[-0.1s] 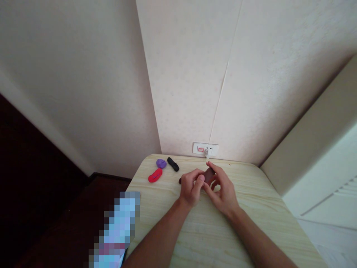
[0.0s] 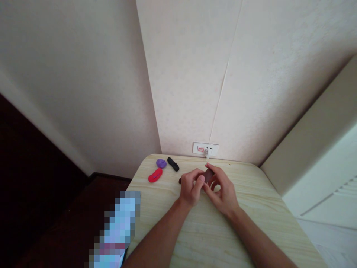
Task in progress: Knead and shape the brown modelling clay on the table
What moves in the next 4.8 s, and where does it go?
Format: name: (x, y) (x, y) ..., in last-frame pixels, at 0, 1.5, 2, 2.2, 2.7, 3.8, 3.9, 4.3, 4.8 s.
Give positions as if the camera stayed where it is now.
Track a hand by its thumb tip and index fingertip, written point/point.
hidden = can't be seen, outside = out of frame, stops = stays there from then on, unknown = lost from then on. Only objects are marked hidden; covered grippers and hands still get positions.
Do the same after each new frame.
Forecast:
brown modelling clay lump: (208, 176) (215, 177) (213, 180) (212, 180) (211, 181) (213, 182) (216, 183) (218, 184) (213, 182)
left hand: (204, 174)/(208, 181) (204, 175)/(207, 178) (205, 175)/(208, 179) (205, 176)/(208, 178) (205, 176)/(207, 178) (205, 175)/(208, 178) (205, 175)/(208, 178) (205, 176)/(208, 178) (219, 186)/(218, 176)
right hand: (204, 182)/(207, 165) (210, 177)/(207, 174) (211, 177)/(208, 181) (212, 177)/(208, 181) (211, 177)/(207, 182) (214, 173)/(210, 185) (217, 172)/(212, 187) (214, 171)/(214, 189) (221, 170)/(211, 182)

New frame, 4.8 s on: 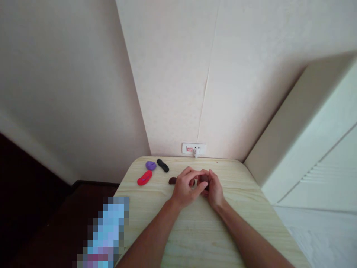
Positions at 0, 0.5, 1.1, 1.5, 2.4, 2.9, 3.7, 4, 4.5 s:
left hand: (209, 183)/(208, 174) (205, 178)/(205, 171) (211, 183)/(213, 176) (210, 182)/(213, 178) (214, 186)/(210, 179) (216, 187)/(209, 179) (218, 189)/(211, 178) (215, 186)/(210, 178) (211, 184)/(209, 179)
right hand: (211, 168)/(202, 180) (208, 167)/(205, 177) (210, 166)/(203, 178) (207, 167)/(202, 180) (208, 169)/(208, 191) (208, 170)/(208, 186) (208, 169)/(208, 183) stops

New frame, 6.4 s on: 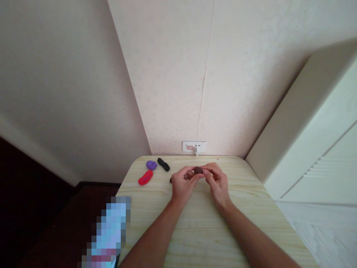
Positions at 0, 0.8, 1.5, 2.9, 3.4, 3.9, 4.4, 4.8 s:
left hand: (203, 173)/(199, 169) (206, 177)/(201, 170) (200, 172)/(199, 161) (199, 171)/(200, 164) (196, 169)/(199, 166) (195, 169)/(198, 168) (196, 170)/(199, 168) (192, 168)/(196, 167)

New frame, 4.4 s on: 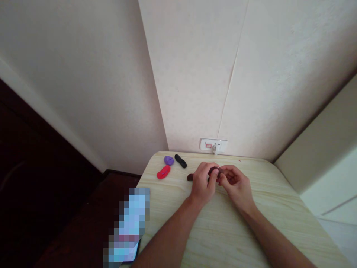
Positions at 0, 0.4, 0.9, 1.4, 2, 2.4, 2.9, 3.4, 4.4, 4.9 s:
left hand: (216, 170)/(220, 168) (212, 167)/(216, 167) (212, 168)/(213, 167) (205, 166)/(207, 177) (211, 169)/(213, 170) (216, 174)/(215, 174) (210, 167)/(213, 170) (206, 165)/(210, 165) (214, 167)/(215, 167) (218, 171)/(216, 170)
right hand: (218, 174)/(219, 171) (214, 176)/(216, 168) (217, 173)/(216, 164) (212, 181)/(210, 168) (217, 175)/(212, 168) (216, 174)/(214, 172) (218, 174)/(216, 170) (215, 175)/(214, 167) (223, 170)/(218, 163) (219, 172)/(218, 164)

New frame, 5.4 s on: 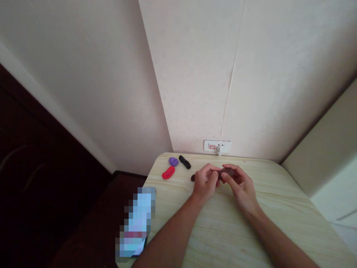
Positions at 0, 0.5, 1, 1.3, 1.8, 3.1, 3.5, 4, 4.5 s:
brown modelling clay lump: (226, 173) (228, 174) (227, 171) (227, 171) (228, 172) (225, 170) (223, 171) (225, 168) (220, 167)
left hand: (219, 171)/(221, 172) (219, 170)/(220, 173) (225, 173)/(224, 170) (223, 170)/(224, 171) (226, 174)/(221, 174) (227, 175)/(222, 167) (222, 169)/(222, 167) (224, 169)/(224, 164) (223, 170)/(220, 161)
right hand: (222, 173)/(224, 167) (222, 174)/(223, 167) (226, 171)/(225, 165) (228, 170)/(225, 165) (226, 171)/(224, 167) (229, 169)/(228, 167) (222, 173)/(222, 164) (227, 169)/(227, 165) (226, 169)/(225, 163)

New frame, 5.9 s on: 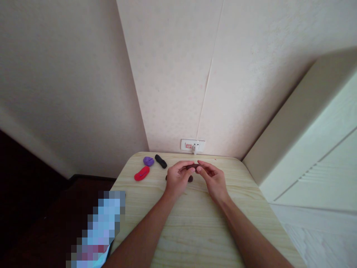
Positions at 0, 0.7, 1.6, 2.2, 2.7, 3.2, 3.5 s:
left hand: (195, 168)/(194, 162) (194, 167)/(194, 162) (196, 168)/(195, 163) (197, 170)/(193, 165) (197, 171)/(195, 162) (194, 169)/(198, 161) (197, 171)/(201, 163)

